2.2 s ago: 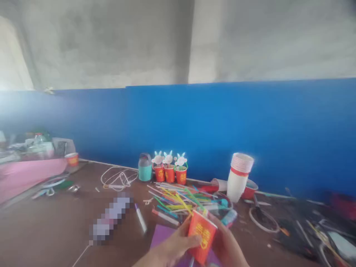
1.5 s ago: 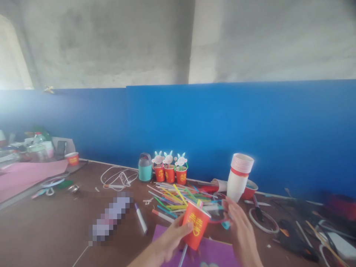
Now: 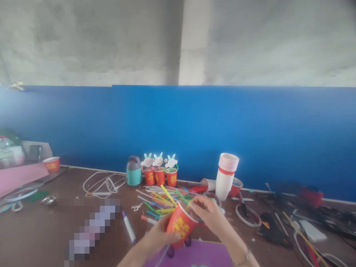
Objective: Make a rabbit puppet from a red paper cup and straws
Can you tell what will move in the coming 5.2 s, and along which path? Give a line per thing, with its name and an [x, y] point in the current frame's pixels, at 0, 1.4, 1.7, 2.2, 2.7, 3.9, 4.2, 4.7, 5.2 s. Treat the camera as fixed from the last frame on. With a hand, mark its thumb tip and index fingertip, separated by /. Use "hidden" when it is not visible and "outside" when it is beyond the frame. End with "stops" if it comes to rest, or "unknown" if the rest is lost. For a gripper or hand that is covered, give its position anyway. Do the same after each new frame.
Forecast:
red paper cup with straws: [181, 225] [177, 217] [180, 220] [183, 224] [183, 235] [173, 233] [170, 234] [174, 227] [169, 218]
left hand: [181, 237]/[186, 216] [178, 223]/[183, 209] [181, 228]/[186, 211] [163, 204]/[168, 203] [167, 207]/[172, 207] [161, 202]/[164, 210] [157, 202]/[158, 207] [156, 197]/[164, 194] [160, 200]/[163, 197]
right hand: [189, 202]/[191, 211] [191, 195]/[188, 202] [191, 195]/[185, 201] [194, 193]/[191, 202] [187, 198]/[185, 209] [167, 234]/[167, 207] [165, 234]/[166, 208] [171, 219]/[175, 201] [182, 207]/[176, 199]

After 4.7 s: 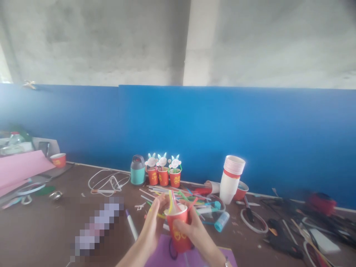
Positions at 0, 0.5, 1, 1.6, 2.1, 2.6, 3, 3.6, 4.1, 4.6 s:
red paper cup with straws: [179, 228] [174, 219] [174, 216] [182, 229] [184, 246] [186, 248] [185, 250] [150, 237] [153, 222] [153, 222]
left hand: [161, 198]/[168, 194] [164, 200]/[167, 197] [160, 200]/[165, 200] [163, 200]/[167, 198] [176, 214]/[180, 214] [178, 219]/[176, 214] [178, 215]/[175, 210] [152, 209]/[149, 205] [178, 225]/[185, 219] outside/[205, 249]
right hand: [175, 221]/[178, 202] [187, 209]/[180, 200] [190, 212]/[188, 202] [197, 198]/[190, 201] [188, 211]/[182, 219] [183, 218]/[177, 224] [182, 213]/[179, 221] [206, 238]/[198, 237] [219, 265]/[210, 245] [220, 262]/[209, 250]

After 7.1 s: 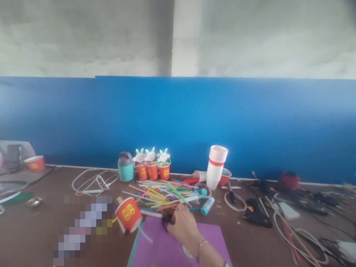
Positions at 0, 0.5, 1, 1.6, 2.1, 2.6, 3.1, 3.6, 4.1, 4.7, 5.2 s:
red paper cup with straws: [129, 215] [129, 215] [129, 215] [130, 212] [128, 215] [136, 206] [163, 213] [144, 226] [138, 216] stops
black scissors: [169, 217] [195, 220] [234, 214] [234, 220] stops
white paper rabbit cutout: [187, 252] [187, 252] [187, 252] [187, 252] [187, 252] [187, 252] [187, 252] [185, 237] [178, 202] [178, 201] [170, 197]
roll of tape: [235, 202] [235, 202] [235, 202] [235, 202] [235, 202] [235, 202] [235, 202] [235, 202] [235, 202] [227, 199] [186, 204]
right hand: [171, 221]/[173, 221] [204, 222]/[207, 225] [237, 215]/[236, 221] [181, 250]/[185, 213] [185, 217]/[182, 218] unknown

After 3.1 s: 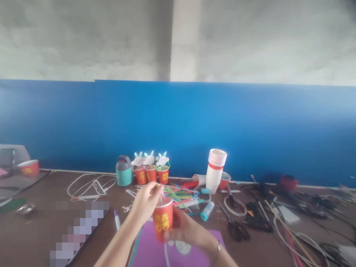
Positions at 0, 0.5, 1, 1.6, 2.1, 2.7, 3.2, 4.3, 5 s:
red paper cup with straws: [163, 220] [143, 235] [137, 223] stops
white paper rabbit cutout: [183, 246] [186, 244] [179, 206] [179, 205] [170, 201] [184, 201] [171, 206] [158, 191] [165, 209]
roll of tape: [235, 205] [235, 205] [235, 205] [227, 204] [186, 210] [190, 223] [175, 212] [193, 194] [225, 224]
left hand: [163, 186]/[162, 190] [149, 201]/[150, 198] [175, 204]/[178, 198] [171, 206]/[179, 206] [167, 207]/[178, 196] [176, 216]/[186, 219] [172, 197]/[174, 202] [158, 187]/[160, 188] [171, 201]/[175, 197]
right hand: [165, 240]/[161, 214] [191, 251]/[182, 233] [183, 202]/[186, 208] [226, 203]/[225, 208] unknown

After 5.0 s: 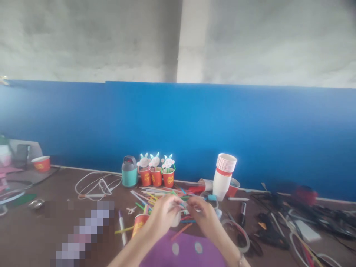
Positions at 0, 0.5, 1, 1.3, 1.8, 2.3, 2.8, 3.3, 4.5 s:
red paper cup with straws: [140, 226] [140, 237] [142, 235] [146, 233] [162, 236] [167, 237] [171, 238] [175, 245] [169, 231]
white paper rabbit cutout: [175, 217] [152, 203] [135, 193] [135, 193] hidden hidden hidden hidden [151, 189]
left hand: [177, 207]/[182, 202] [145, 194]/[139, 206] [150, 202]/[151, 204] [149, 204]/[150, 207] [160, 204]/[161, 207] [166, 204]/[165, 207] [171, 205]/[171, 209] [181, 220]/[177, 222] [165, 188]/[164, 194]
right hand: [188, 204]/[188, 210] [158, 205]/[162, 211] [148, 208]/[150, 212] [152, 205]/[152, 213] [163, 203]/[168, 211] [166, 204]/[169, 208] [171, 209]/[177, 215] [177, 228]/[178, 224] [180, 208]/[179, 208]

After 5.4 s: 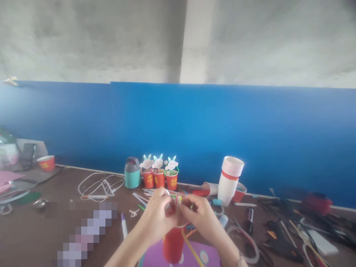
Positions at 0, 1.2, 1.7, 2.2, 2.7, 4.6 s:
red paper cup with straws: [173, 244] [170, 247] [169, 248] [172, 253] hidden [180, 241]
white paper rabbit cutout: [166, 193] [169, 196] [168, 198] [184, 213] [208, 236] [178, 195]
left hand: [179, 213]/[173, 215] [174, 211]/[173, 217] [175, 211]/[172, 219] [179, 223]/[179, 228] unknown
right hand: [179, 205]/[181, 213] [183, 205]/[184, 220] [188, 209]/[191, 219] [188, 211]/[189, 217] [199, 223]/[201, 230] [230, 216]/[221, 209]

